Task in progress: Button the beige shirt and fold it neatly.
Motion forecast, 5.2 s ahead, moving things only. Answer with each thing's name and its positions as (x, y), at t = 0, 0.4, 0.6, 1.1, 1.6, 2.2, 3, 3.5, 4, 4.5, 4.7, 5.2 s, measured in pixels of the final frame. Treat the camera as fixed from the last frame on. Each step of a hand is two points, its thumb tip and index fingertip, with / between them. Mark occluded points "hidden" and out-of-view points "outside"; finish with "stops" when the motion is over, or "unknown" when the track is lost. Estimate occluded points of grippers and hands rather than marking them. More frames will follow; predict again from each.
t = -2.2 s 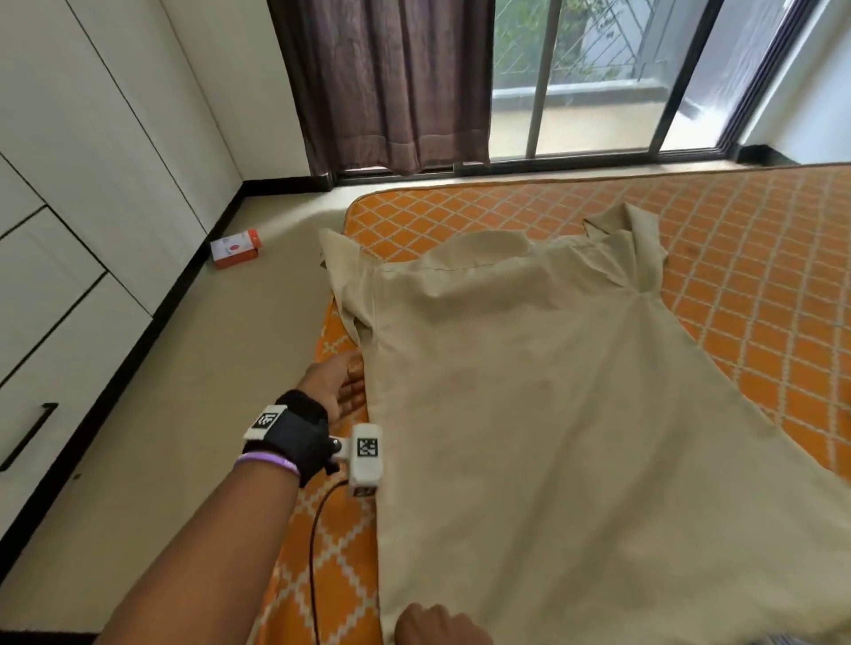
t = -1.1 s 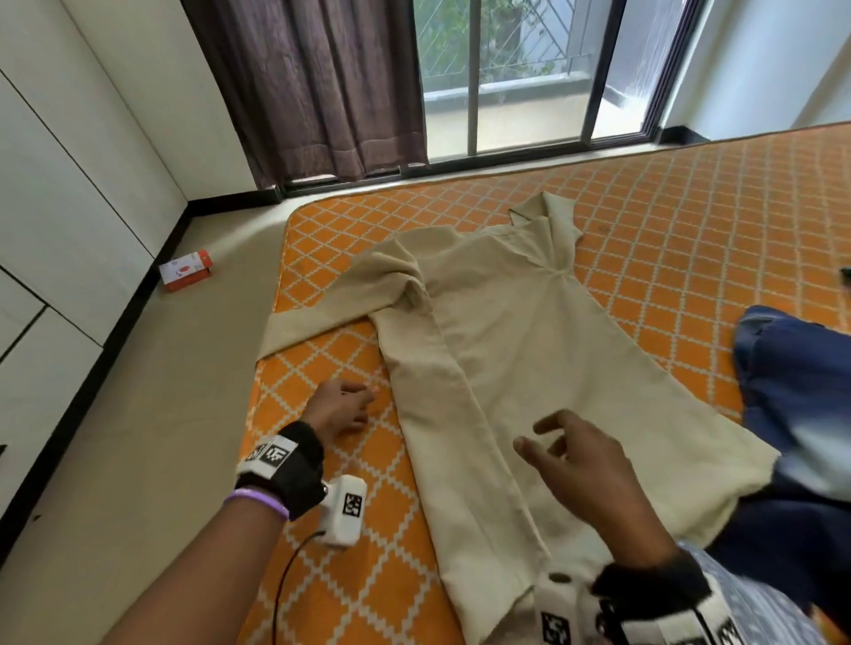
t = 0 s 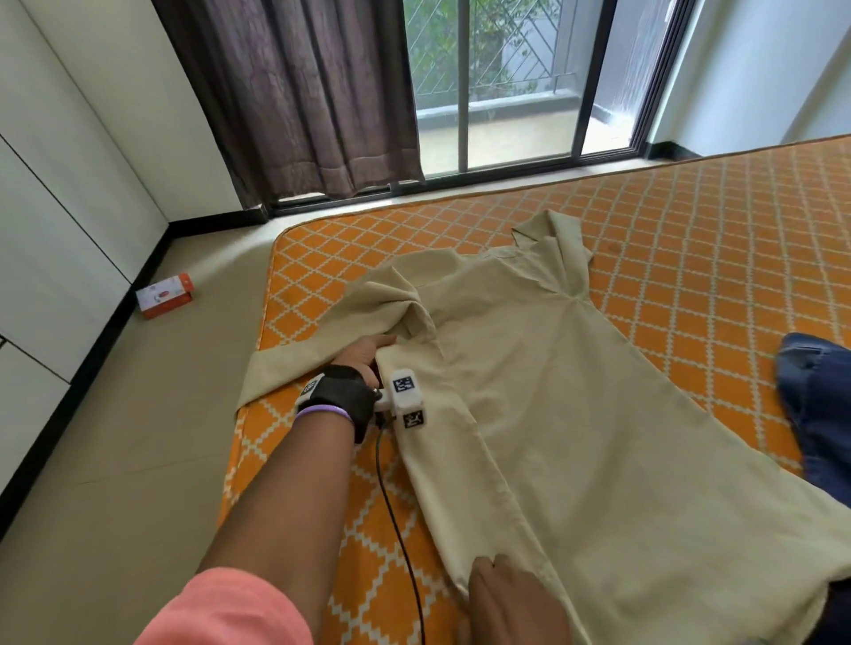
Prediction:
beige shirt: (565, 432) (507, 392) (368, 403) hidden hidden (402, 368) (479, 441) (481, 457) (478, 477) (436, 478) (445, 443) (447, 444)
blue jeans: (820, 412) (820, 412) (820, 412) (820, 412) (820, 412) (820, 412) (820, 412) outside outside hidden hidden hidden
left hand: (402, 339)/(405, 347) (278, 284)/(288, 297) unknown
right hand: (456, 597)/(467, 563) (560, 526)/(552, 509) (589, 518)/(560, 509) unknown

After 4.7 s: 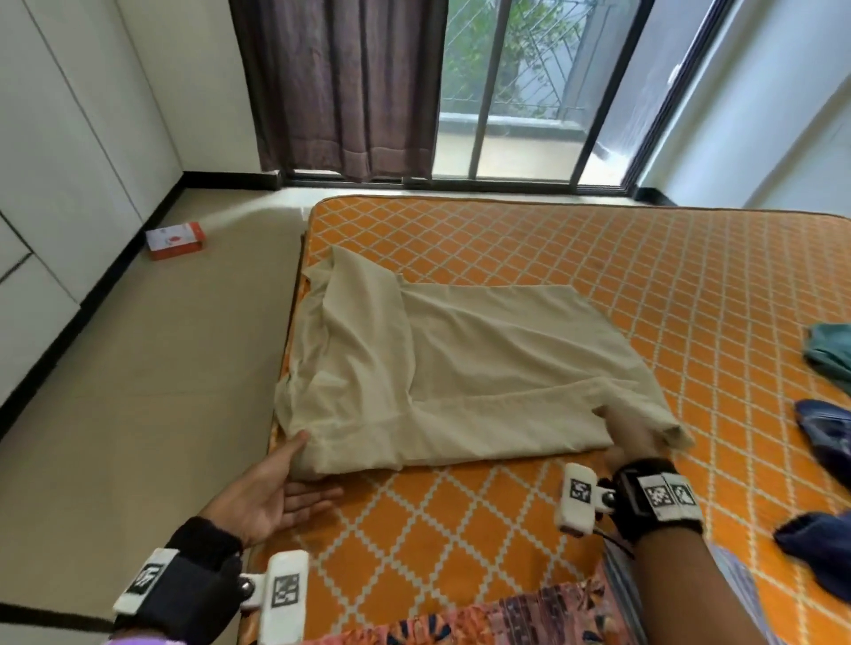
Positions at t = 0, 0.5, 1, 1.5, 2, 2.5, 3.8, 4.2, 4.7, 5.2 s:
beige shirt: (465, 372) (467, 372) (491, 396) (475, 385) (468, 389) (473, 388) (443, 386) (441, 389) (444, 405) (456, 396)
left hand: (312, 432)/(315, 458) (312, 432)/(288, 434) (335, 471)/(295, 484) (344, 441)/(327, 439) (296, 434)/(294, 446) (307, 465)/(298, 480) (307, 448)/(305, 446) (290, 452)/(299, 451) (297, 477)/(296, 471) (361, 528)/(365, 457)
right hand: (586, 406)/(597, 415) (659, 387)/(684, 379) (687, 423)/(673, 429) (420, 484)/(418, 423) (442, 434)/(457, 390) (434, 449)/(447, 408) (358, 311)/(332, 297) (411, 276)/(413, 271) (617, 377)/(621, 367) (619, 388)/(623, 394)

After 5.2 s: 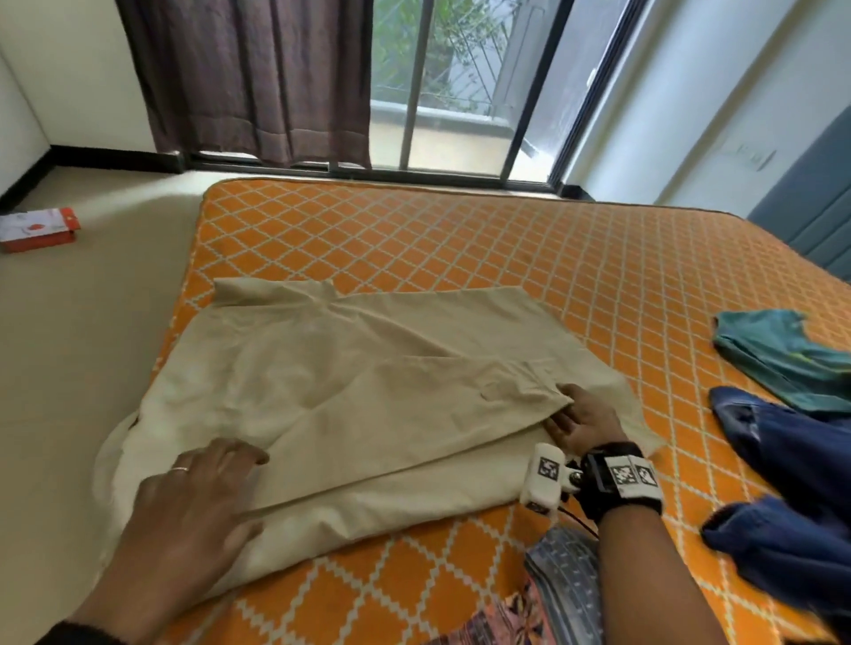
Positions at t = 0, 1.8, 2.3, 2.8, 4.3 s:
beige shirt: (372, 412) (415, 417) (409, 435) (402, 455) (387, 447)
left hand: (243, 597)/(253, 501) (198, 559)/(109, 549) unknown
right hand: (551, 389)/(555, 394) (632, 445)/(620, 455) unknown

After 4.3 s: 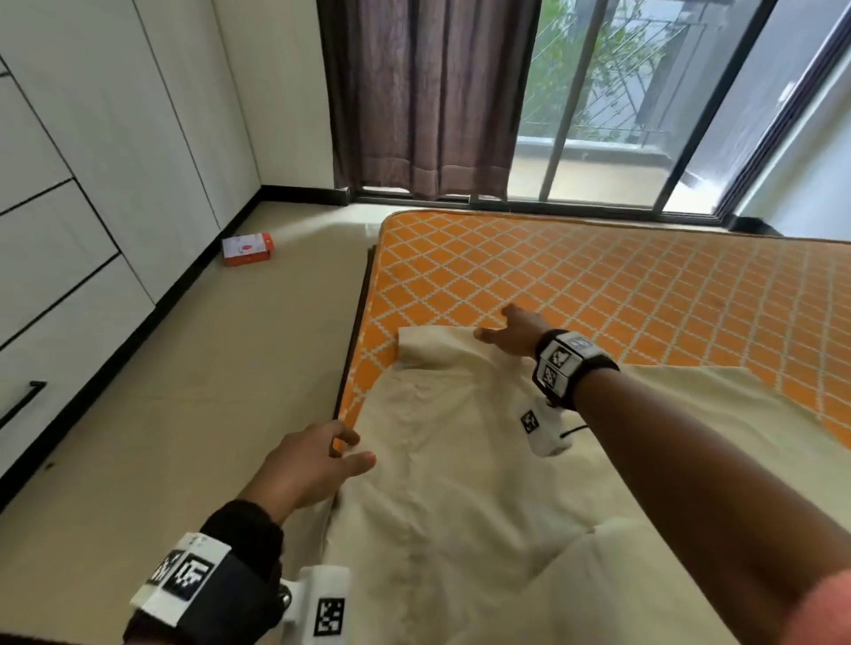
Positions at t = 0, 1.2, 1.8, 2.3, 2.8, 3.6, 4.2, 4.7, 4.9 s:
beige shirt: (572, 505) (620, 585) (594, 567) (611, 538) (622, 537) (615, 544) (614, 536) (621, 537) (622, 552)
left hand: (375, 454)/(360, 440) (345, 445)/(354, 465) (379, 446)/(391, 442) (335, 458)/(363, 456) (381, 429)/(372, 455) (475, 458)/(461, 451) (602, 559)/(566, 522) (574, 575)/(581, 490) (577, 579)/(567, 485)
right hand: (471, 331)/(500, 317) (550, 528)/(539, 486) (576, 406)/(561, 415) (473, 511)/(464, 430) (431, 459)/(425, 441) (701, 446)/(710, 443) (730, 398)/(702, 349) outside outside

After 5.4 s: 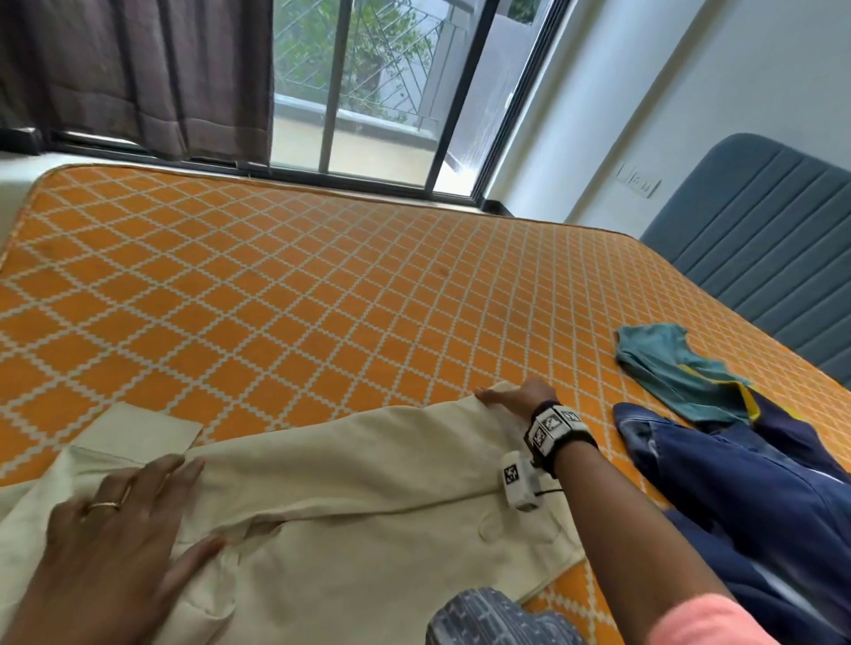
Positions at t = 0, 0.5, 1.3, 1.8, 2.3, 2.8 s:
beige shirt: (319, 519) (325, 521) (304, 514) (273, 568) (260, 581) outside
left hand: (221, 531)/(187, 489) (203, 553)/(184, 475) (199, 548)/(160, 464) outside outside outside/(17, 553)
right hand: (479, 388)/(515, 399) (528, 372)/(535, 375) (512, 364)/(526, 356) (345, 415)/(353, 424) (46, 539)/(104, 491) (442, 501)/(386, 461)

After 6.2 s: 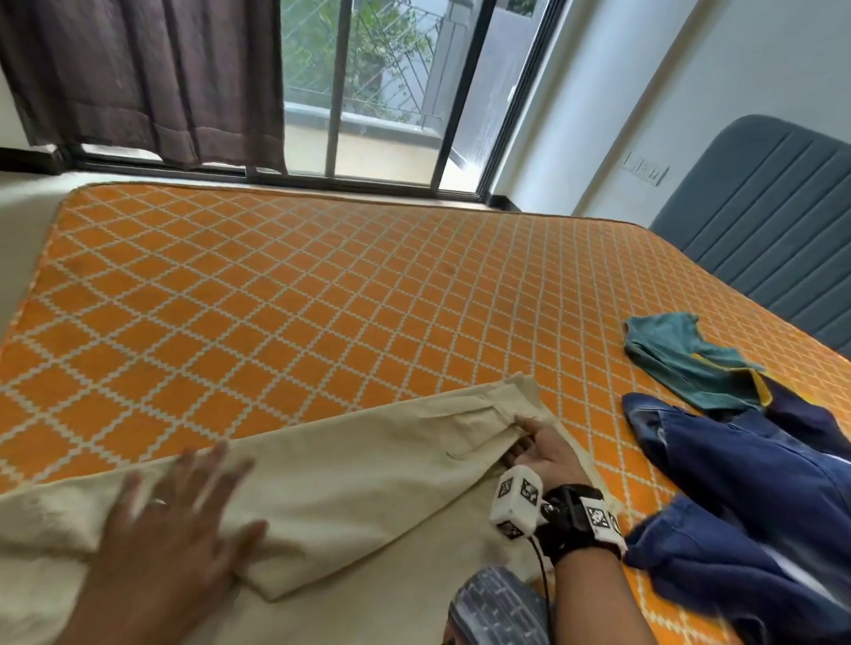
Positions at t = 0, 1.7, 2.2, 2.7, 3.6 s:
beige shirt: (326, 519) (336, 508) (370, 472) (287, 544) (141, 636)
right hand: (507, 415)/(503, 418) (526, 411)/(538, 411) (558, 360)/(567, 361) (382, 354)/(393, 336) (94, 498)/(147, 491)

